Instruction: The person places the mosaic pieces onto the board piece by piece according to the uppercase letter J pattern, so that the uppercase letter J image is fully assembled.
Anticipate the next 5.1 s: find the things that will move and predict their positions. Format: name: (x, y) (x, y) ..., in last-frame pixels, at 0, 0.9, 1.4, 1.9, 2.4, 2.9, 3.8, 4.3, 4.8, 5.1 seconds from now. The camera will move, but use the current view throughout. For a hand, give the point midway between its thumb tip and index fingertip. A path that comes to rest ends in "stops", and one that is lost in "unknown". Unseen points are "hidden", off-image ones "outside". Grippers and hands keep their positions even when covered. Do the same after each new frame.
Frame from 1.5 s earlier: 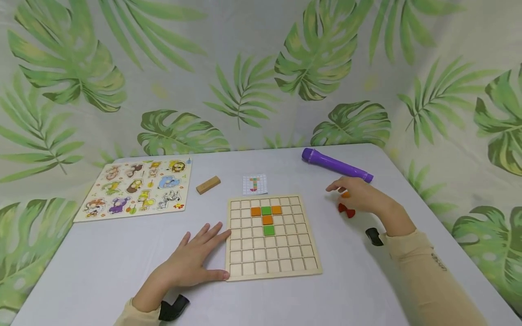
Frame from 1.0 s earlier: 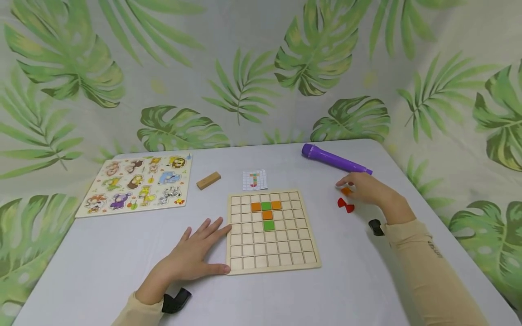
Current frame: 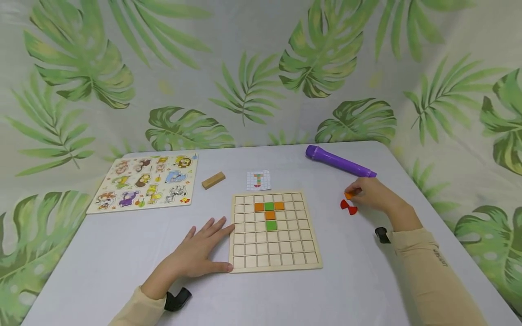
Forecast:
orange square tile: (349, 195) (335, 194) (311, 206) (292, 218) (280, 228) (275, 235) stops
right hand: (350, 196) (336, 196) (313, 208) (295, 220) (282, 230) (277, 235) (275, 237) (275, 238) (287, 227) (301, 216)

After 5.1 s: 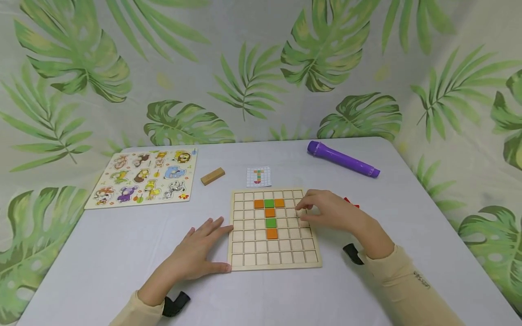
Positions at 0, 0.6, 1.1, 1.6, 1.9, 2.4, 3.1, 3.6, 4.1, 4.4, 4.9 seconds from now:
red quarter-circle tile: hidden hidden hidden (354, 208) (352, 209) (347, 213) (337, 218) (333, 217) (320, 220) (308, 227) (288, 238)
right hand: (302, 215) (333, 198) (347, 202) (352, 207) (353, 210) (348, 215) (337, 218) (334, 220) (320, 223) (309, 229) (290, 240)

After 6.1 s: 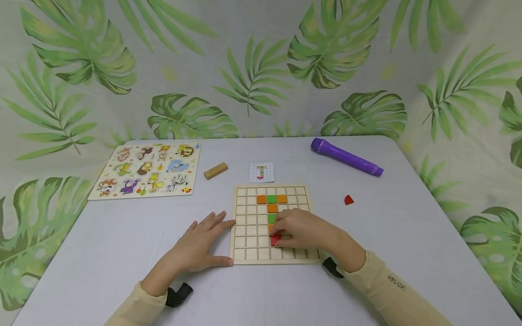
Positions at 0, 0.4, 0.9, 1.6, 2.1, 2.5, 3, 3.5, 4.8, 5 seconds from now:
red quarter-circle tile: (348, 200) (348, 200) (348, 200) (348, 200) (348, 200) (348, 200) (344, 200) (318, 206) (270, 232) (266, 237)
right hand: (277, 240) (277, 240) (278, 240) (325, 206) (345, 200) (347, 201) (344, 201) (321, 208) (273, 234) (269, 238)

